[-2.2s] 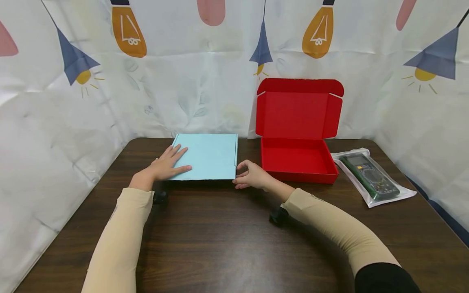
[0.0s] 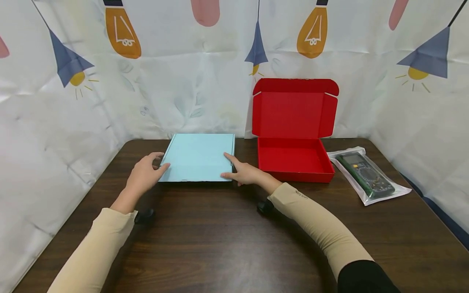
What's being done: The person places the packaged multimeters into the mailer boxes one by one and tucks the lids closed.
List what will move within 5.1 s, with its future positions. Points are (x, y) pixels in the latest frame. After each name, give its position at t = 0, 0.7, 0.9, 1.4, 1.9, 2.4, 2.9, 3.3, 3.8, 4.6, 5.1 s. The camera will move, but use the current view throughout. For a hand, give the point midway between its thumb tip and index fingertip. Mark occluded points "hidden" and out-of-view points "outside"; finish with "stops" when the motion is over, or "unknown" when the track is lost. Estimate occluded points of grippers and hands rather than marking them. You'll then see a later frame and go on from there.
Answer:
left hand: (157, 159) (156, 171) (156, 174) (153, 174) (152, 173) (152, 173) (152, 173) (155, 171) (163, 165) (177, 163) (175, 166)

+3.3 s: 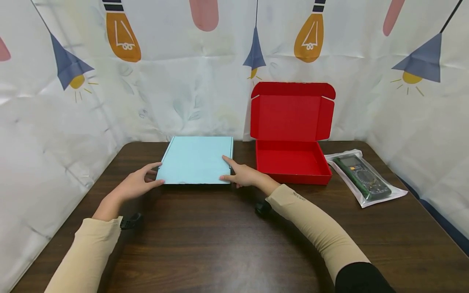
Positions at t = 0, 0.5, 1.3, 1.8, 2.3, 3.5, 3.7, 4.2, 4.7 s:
left hand: (153, 173) (162, 167) (175, 165) stops

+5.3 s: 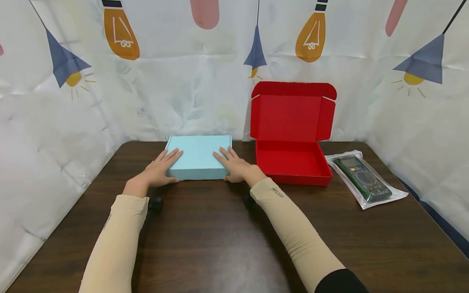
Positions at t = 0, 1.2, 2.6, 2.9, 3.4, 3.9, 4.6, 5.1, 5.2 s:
left hand: (172, 166) (173, 165) (176, 163) (179, 159) (190, 157) (195, 155) (223, 153) (241, 155) (242, 156)
right hand: (211, 166) (208, 166) (213, 168) (217, 170) (233, 169) (258, 163) (301, 150) (325, 146) (328, 147)

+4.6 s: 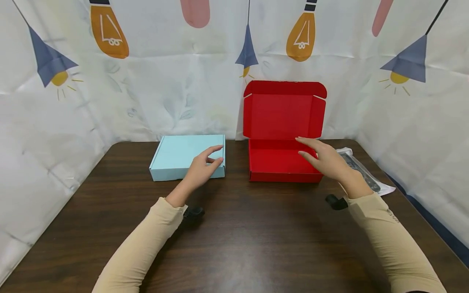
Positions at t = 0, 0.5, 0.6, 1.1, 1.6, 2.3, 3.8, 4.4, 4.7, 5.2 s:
multimeter in plastic pouch: (359, 172) (359, 172) (359, 172) (359, 172) (352, 174) (352, 174) (366, 165) (361, 158) (353, 153) (334, 143)
left hand: (216, 152) (234, 154) (235, 155) (239, 160) (241, 156) (245, 159) stops
right hand: (293, 148) (316, 144) (319, 145) (331, 156) (331, 160) (330, 162) (343, 151) (337, 142) (330, 140) (313, 136)

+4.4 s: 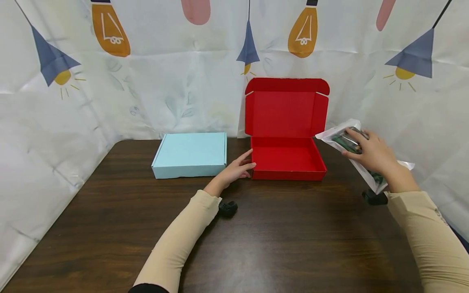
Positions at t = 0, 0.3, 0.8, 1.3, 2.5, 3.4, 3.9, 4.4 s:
multimeter in plastic pouch: (363, 155) (354, 151) (335, 141) (317, 136) (294, 138) (287, 150) (285, 152) (284, 156)
right hand: (340, 140) (332, 138) (315, 133) (297, 133) (275, 144) (269, 159) (265, 161) (267, 164)

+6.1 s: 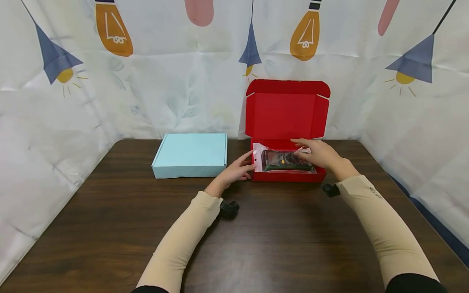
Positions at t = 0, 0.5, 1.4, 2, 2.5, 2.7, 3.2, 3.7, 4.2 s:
red mailer box: (287, 138) (287, 138) (288, 139) (288, 140) (289, 144) (289, 144) (290, 144) (290, 149) (290, 151)
left hand: (248, 159) (243, 146) (243, 134) (243, 135) (244, 137) (244, 139) (244, 143) (245, 145) (245, 147)
right hand: (289, 149) (314, 136) (318, 130) (314, 135) (314, 138) (314, 140) (317, 139) (318, 142) (315, 146)

